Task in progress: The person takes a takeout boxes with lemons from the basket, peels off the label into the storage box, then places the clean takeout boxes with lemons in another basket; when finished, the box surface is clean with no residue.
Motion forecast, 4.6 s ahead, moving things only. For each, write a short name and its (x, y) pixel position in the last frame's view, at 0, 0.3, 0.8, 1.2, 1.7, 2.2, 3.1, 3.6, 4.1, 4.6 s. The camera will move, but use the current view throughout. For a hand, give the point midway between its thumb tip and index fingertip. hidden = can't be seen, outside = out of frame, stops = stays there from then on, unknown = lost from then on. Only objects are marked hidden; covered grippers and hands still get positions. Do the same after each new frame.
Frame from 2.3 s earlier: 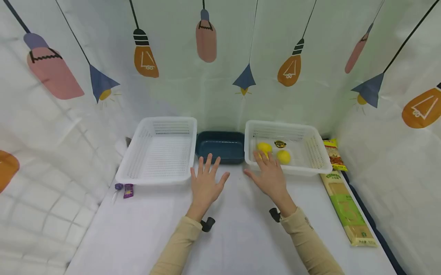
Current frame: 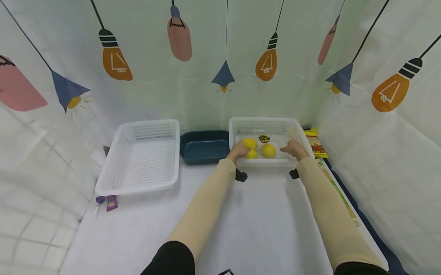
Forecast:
clear plastic takeout box with lemons: (265, 147) (265, 146) (266, 147) (267, 145) (266, 139) (254, 143) (219, 188) (219, 194) stops
black and yellow sticker label: (264, 138) (264, 139) (266, 139) (267, 136) (267, 129) (254, 132) (218, 180) (219, 186) stops
left hand: (242, 149) (241, 148) (242, 148) (243, 147) (240, 137) (223, 142) (184, 200) (187, 206) stops
right hand: (280, 148) (280, 148) (281, 147) (283, 145) (284, 138) (274, 141) (238, 186) (235, 194) (235, 193) (228, 167)

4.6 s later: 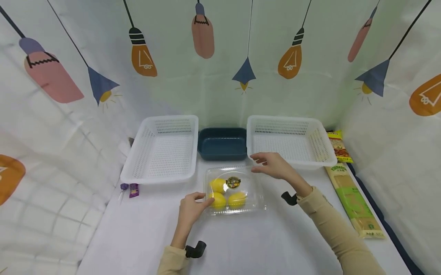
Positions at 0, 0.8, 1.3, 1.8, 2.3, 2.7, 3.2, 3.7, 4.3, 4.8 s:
black and yellow sticker label: (234, 182) (234, 182) (234, 183) (233, 183) (233, 183) (234, 183) (234, 183) (233, 183) (233, 169) (227, 145)
right hand: (244, 165) (220, 174) (221, 180) (224, 183) (225, 183) (225, 183) (226, 183) (224, 182) (225, 165) (220, 140)

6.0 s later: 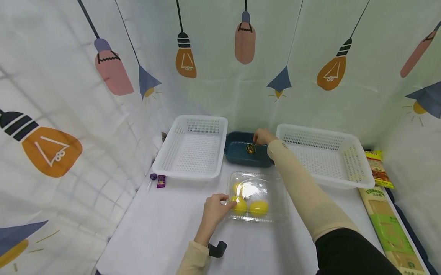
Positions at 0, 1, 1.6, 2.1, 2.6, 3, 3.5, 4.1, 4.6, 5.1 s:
clear plastic takeout box with lemons: (256, 197) (257, 196) (258, 196) (258, 197) (257, 197) (257, 200) (258, 196) (249, 173) (210, 140) (198, 139)
left hand: (226, 203) (224, 201) (225, 201) (225, 201) (223, 199) (221, 202) (221, 206) (209, 189) (182, 159) (184, 155)
right hand: (249, 143) (243, 144) (278, 186) (278, 197) (277, 198) (278, 198) (281, 189) (276, 164) (248, 157) (214, 159)

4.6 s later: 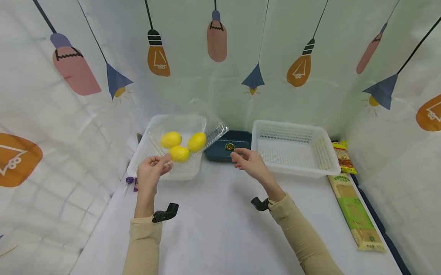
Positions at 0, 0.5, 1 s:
clear plastic takeout box with lemons: (186, 138) (175, 138) (174, 142)
right hand: (225, 152) (192, 157) (188, 161)

